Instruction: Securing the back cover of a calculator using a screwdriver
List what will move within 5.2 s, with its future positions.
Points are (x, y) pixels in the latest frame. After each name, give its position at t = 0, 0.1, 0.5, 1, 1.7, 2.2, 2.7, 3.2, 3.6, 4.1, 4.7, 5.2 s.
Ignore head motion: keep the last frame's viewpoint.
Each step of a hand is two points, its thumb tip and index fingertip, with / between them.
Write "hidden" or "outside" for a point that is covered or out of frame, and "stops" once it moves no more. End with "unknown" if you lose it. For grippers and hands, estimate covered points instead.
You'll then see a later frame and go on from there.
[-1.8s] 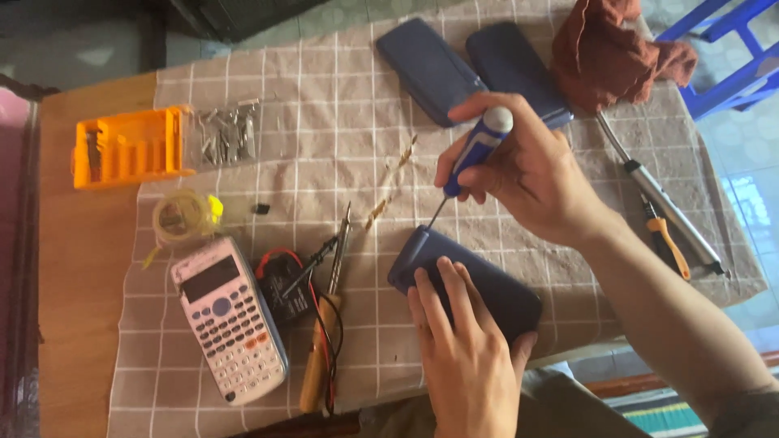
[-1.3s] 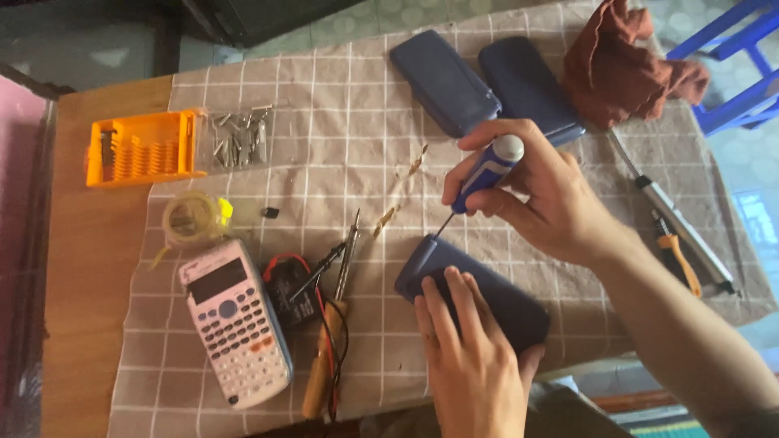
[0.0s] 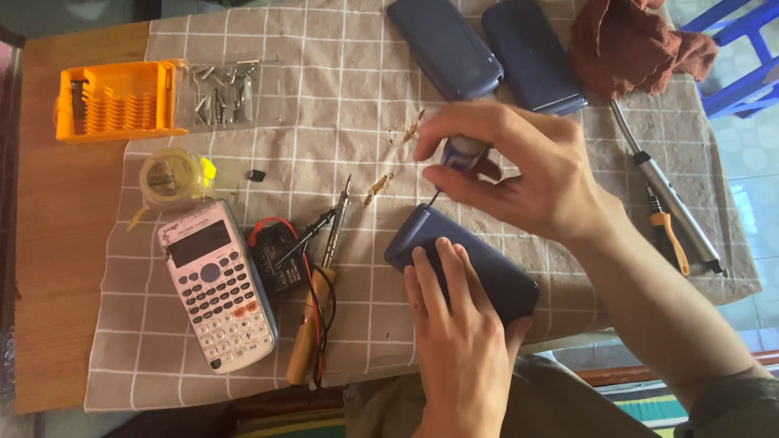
blue and grey screwdriver: (456, 159) (456, 169) (454, 180) (447, 188) (448, 184) (452, 180) (444, 185) (459, 178) (464, 188) (457, 187) (447, 183) (445, 181)
right hand: (424, 168)/(426, 137) (429, 190)/(423, 150) (454, 196)/(433, 161) (470, 204)/(421, 177) (450, 187)/(430, 161) (471, 221)/(418, 153) (463, 212)/(413, 158) (433, 197)/(437, 167) (420, 206)/(442, 176) (433, 216)/(435, 184) (465, 184)/(417, 167) (414, 204)/(412, 176)

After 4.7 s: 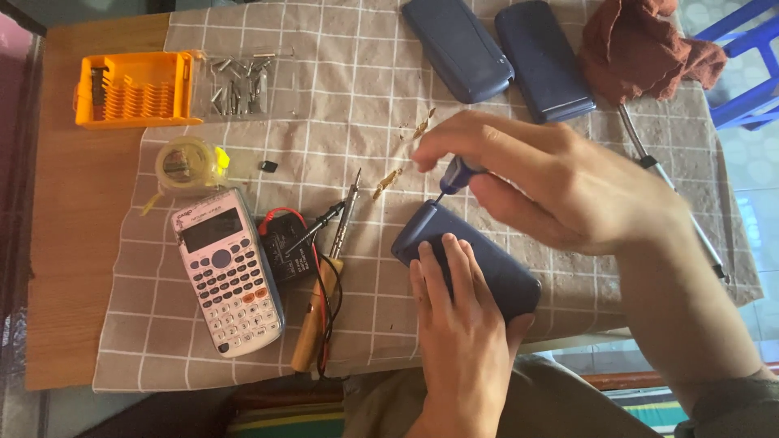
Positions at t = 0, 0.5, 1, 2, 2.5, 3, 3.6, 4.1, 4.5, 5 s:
blue and grey screwdriver: (460, 173) (458, 171) (470, 162) (450, 184) (458, 163) (495, 179) (475, 164) (462, 178) (678, 95) (522, 164)
right hand: (477, 174)/(432, 157) (427, 193)/(425, 166) (428, 149)/(465, 156) (441, 218)/(423, 190) (408, 160)/(410, 154) (435, 198)/(442, 187) (459, 190)/(439, 156) (463, 159)/(427, 151) (613, 99)/(589, 88) (492, 166)/(496, 168)

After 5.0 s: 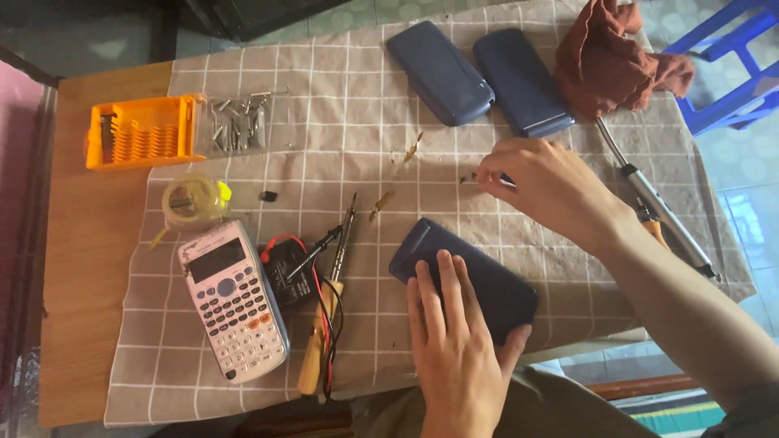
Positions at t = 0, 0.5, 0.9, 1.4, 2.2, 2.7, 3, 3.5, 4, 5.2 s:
blue and grey screwdriver: (506, 180) (589, 229) (584, 321) hidden hidden (581, 319) hidden hidden hidden hidden
calculator with dark blue back cover: (464, 275) (464, 270) (466, 260) stops
left hand: (526, 324)/(455, 259) (527, 323)/(454, 254) (534, 307)/(454, 243) (535, 313)/(456, 244) (535, 312)/(453, 246) (534, 311)/(455, 244) (526, 313)/(460, 243) (531, 314)/(459, 242) (528, 311)/(458, 241) (527, 317)/(458, 241)
right hand: (478, 183)/(483, 185) (543, 227)/(540, 234) (537, 318)/(537, 317) (531, 296)/(522, 314) (537, 301)/(519, 304) (544, 313)/(535, 308) (545, 312)/(537, 312) (536, 314)/(534, 311) (533, 310)/(533, 310) (538, 316)/(529, 307)

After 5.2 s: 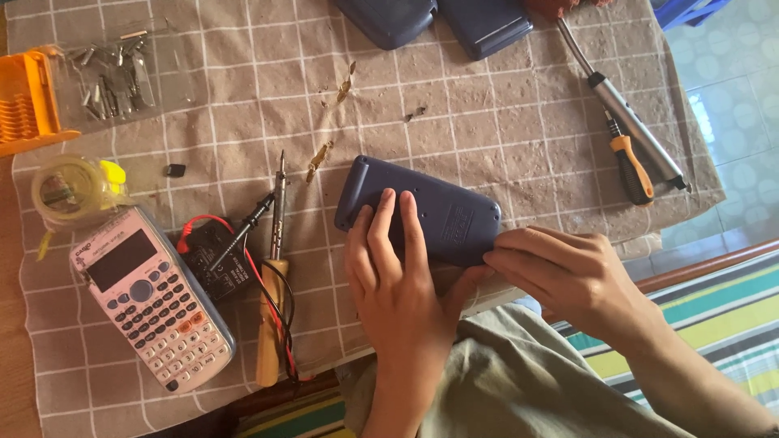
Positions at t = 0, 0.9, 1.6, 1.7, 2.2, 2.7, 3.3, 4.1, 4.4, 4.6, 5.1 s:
blue and grey screwdriver: hidden hidden hidden hidden hidden hidden (525, 248) (583, 239) (614, 234) (631, 231) (630, 226)
right hand: (505, 263)/(496, 255) (499, 260)/(493, 259) (526, 270)/(515, 259) (513, 259)/(506, 258) (502, 254)/(493, 254) (509, 251)/(505, 250) (564, 311)/(489, 261) (512, 253)/(502, 245) (513, 256)/(497, 252) (519, 302)/(493, 255) (531, 310)/(490, 255)

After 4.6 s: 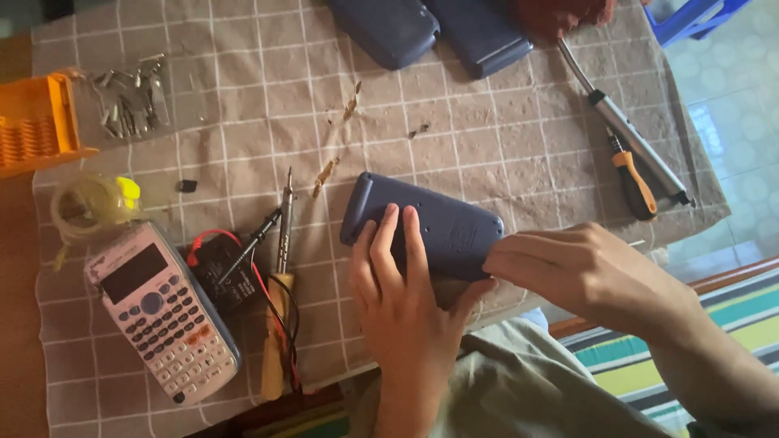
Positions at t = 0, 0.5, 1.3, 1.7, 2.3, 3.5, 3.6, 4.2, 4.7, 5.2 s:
blue and grey screwdriver: (631, 245) (630, 239) (629, 240) (627, 235) (634, 227) (634, 253) (632, 254) (643, 252) (642, 262) (651, 266)
right hand: (521, 315)/(495, 268) (534, 323)/(491, 268) (500, 272)/(487, 268) (508, 288)/(486, 269) (506, 276)/(490, 266) (562, 341)/(500, 266) (558, 335)/(498, 267) (507, 271)/(500, 260) (508, 275)/(504, 272) (553, 291)/(502, 276)

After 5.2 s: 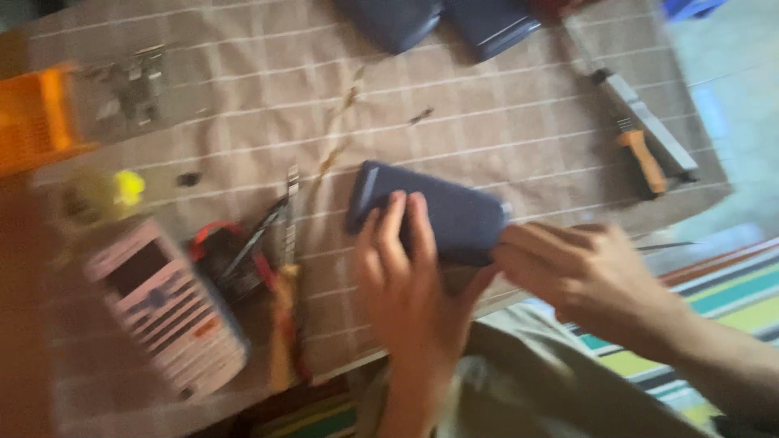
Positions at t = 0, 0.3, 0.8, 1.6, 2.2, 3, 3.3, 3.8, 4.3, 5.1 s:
blue and grey screwdriver: (655, 246) (652, 245) (735, 248) (622, 229) (613, 233) (601, 240) (598, 242) (595, 242) (594, 245) (557, 255)
left hand: (499, 270)/(416, 199) (501, 261)/(412, 197) (498, 255)/(412, 199) (493, 255)/(409, 198) stops
right hand: (556, 275)/(505, 260) (574, 286)/(508, 259) (588, 267)/(580, 234) (657, 253)/(698, 194) (642, 255)/(677, 208) (620, 256)/(656, 212) (615, 259)/(644, 208) (615, 261)/(640, 207) (617, 264)/(646, 222) (572, 317)/(571, 241)

